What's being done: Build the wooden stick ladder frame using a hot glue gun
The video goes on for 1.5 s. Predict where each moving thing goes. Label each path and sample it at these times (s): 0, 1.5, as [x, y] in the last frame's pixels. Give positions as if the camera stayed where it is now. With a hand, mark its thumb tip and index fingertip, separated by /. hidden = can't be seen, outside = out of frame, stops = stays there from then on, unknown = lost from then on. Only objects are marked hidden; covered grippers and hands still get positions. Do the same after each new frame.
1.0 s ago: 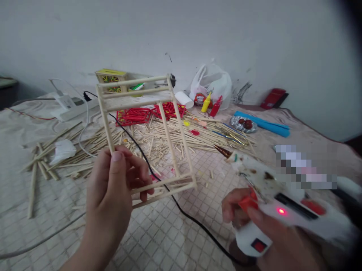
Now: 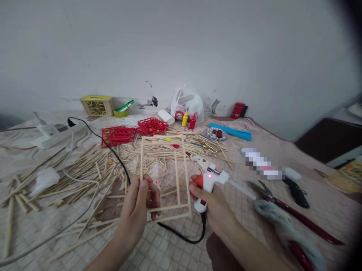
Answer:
wooden stick ladder frame: [165, 176] [168, 190]
white hot glue gun: [209, 172] [218, 171]
left hand: [150, 179]/[152, 183] [150, 190]/[147, 174]
right hand: [189, 185]/[192, 178] [195, 185]/[201, 173]

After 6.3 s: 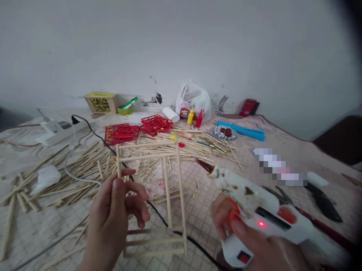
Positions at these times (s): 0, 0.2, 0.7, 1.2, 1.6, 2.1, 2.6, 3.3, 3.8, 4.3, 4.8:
wooden stick ladder frame: [152, 197] [147, 201] [150, 203] [146, 196] [114, 179] [79, 162] [93, 165] [124, 178] [166, 182] [174, 196] [170, 189]
white hot glue gun: hidden [255, 200] [228, 171] [223, 177] [221, 190] [225, 197] stops
short wooden stick: hidden hidden hidden hidden hidden hidden hidden [191, 155] [209, 156] [205, 158] [203, 159]
left hand: [126, 177]/[134, 174] [126, 175]/[135, 172] [124, 178]/[133, 173] [117, 177]/[130, 170] [75, 164]/[96, 158] [41, 154]/[59, 150] [50, 155]/[72, 150] [93, 161]/[108, 154] [143, 156]/[150, 154] [158, 163]/[164, 166] [149, 164]/[151, 171]

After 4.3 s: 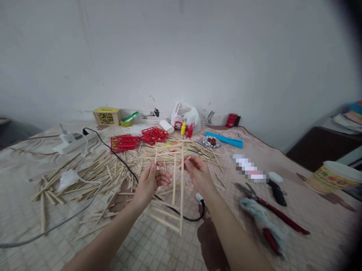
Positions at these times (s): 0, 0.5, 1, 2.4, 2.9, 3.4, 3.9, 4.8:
wooden stick ladder frame: [168, 185] [166, 181] [162, 181] [167, 192] [159, 181] [134, 174] [135, 175] [158, 181]
short wooden stick: [187, 160] [187, 161] [186, 170] hidden hidden hidden hidden [191, 172]
left hand: [158, 163]/[162, 166] [152, 164]/[153, 169] [148, 164]/[150, 170] [157, 172]/[156, 179] [144, 166]/[145, 173] [116, 157]/[120, 165] [116, 157]/[121, 165] [142, 167]/[145, 173]
right hand: [186, 161]/[184, 160] [187, 161]/[186, 161] [179, 172]/[177, 170] [167, 183]/[167, 180] [197, 156]/[197, 159] [245, 134]/[243, 138] [146, 138]/[152, 141] [182, 169]/[180, 169]

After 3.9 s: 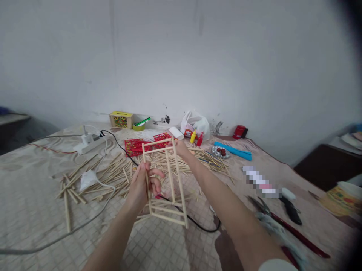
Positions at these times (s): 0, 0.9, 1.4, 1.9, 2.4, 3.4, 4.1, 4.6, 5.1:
wooden stick ladder frame: [163, 181] [182, 188] [187, 191] [188, 188] [189, 193] [192, 198] [189, 193] [188, 196] [187, 197]
short wooden stick: hidden [213, 182] [215, 187] [219, 187] [226, 181] [245, 182] hidden hidden [241, 182]
left hand: [148, 162]/[149, 170] [168, 174]/[169, 179] [174, 178]/[177, 178] [176, 180]/[179, 182] [173, 180]/[176, 183] [177, 184]/[179, 187] [176, 184]/[174, 191] stops
right hand: [165, 145]/[171, 148] [205, 179]/[202, 178] [204, 184]/[202, 186] [208, 184]/[207, 189] [220, 178]/[217, 178] [235, 176]/[229, 177] [215, 182]/[214, 184] [217, 179]/[217, 182] [238, 171]/[239, 178]

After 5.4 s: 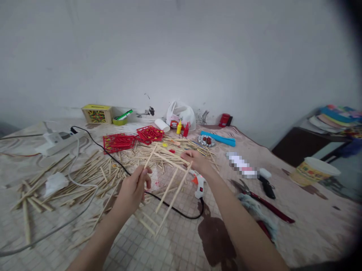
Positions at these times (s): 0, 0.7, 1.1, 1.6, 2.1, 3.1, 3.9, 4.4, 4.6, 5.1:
wooden stick ladder frame: [162, 187] [157, 182] [155, 180] [156, 182] [156, 183] [150, 178] [143, 173] [140, 180] stops
short wooden stick: [215, 168] [199, 169] [189, 169] [187, 168] [187, 169] [183, 172] [167, 184] [177, 155] [172, 154] hidden
left hand: [147, 171]/[151, 175] [140, 168]/[147, 172] [140, 168]/[146, 171] [141, 168]/[147, 172] [142, 168]/[148, 172] [138, 165]/[143, 170] [140, 165]/[143, 169] [144, 166]/[145, 171] [142, 166]/[145, 170] [139, 165]/[143, 169]
right hand: [180, 155]/[183, 162] [169, 156]/[172, 151] [173, 166]/[174, 163] [173, 160]/[173, 161] [173, 159]/[175, 160] [189, 159]/[181, 171] [153, 192]/[148, 188] [166, 155]/[160, 151] [159, 152]/[153, 155] [186, 136]/[186, 141]

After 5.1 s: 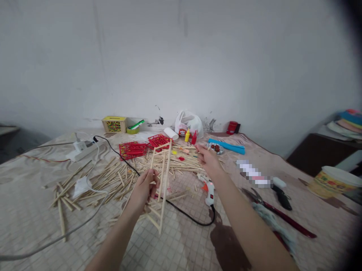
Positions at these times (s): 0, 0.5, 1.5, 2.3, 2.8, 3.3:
wooden stick ladder frame: [158, 184] [140, 180] hidden [160, 178] [162, 178] [175, 189]
short wooden stick: hidden hidden hidden [189, 163] [195, 170] [208, 175]
left hand: [155, 171]/[158, 175] [149, 166]/[150, 171] unknown
right hand: [196, 144]/[196, 149] [211, 147]/[210, 150] [151, 140]/[155, 146] [178, 164]/[178, 165] [184, 169]/[182, 170] [196, 171]/[194, 172]

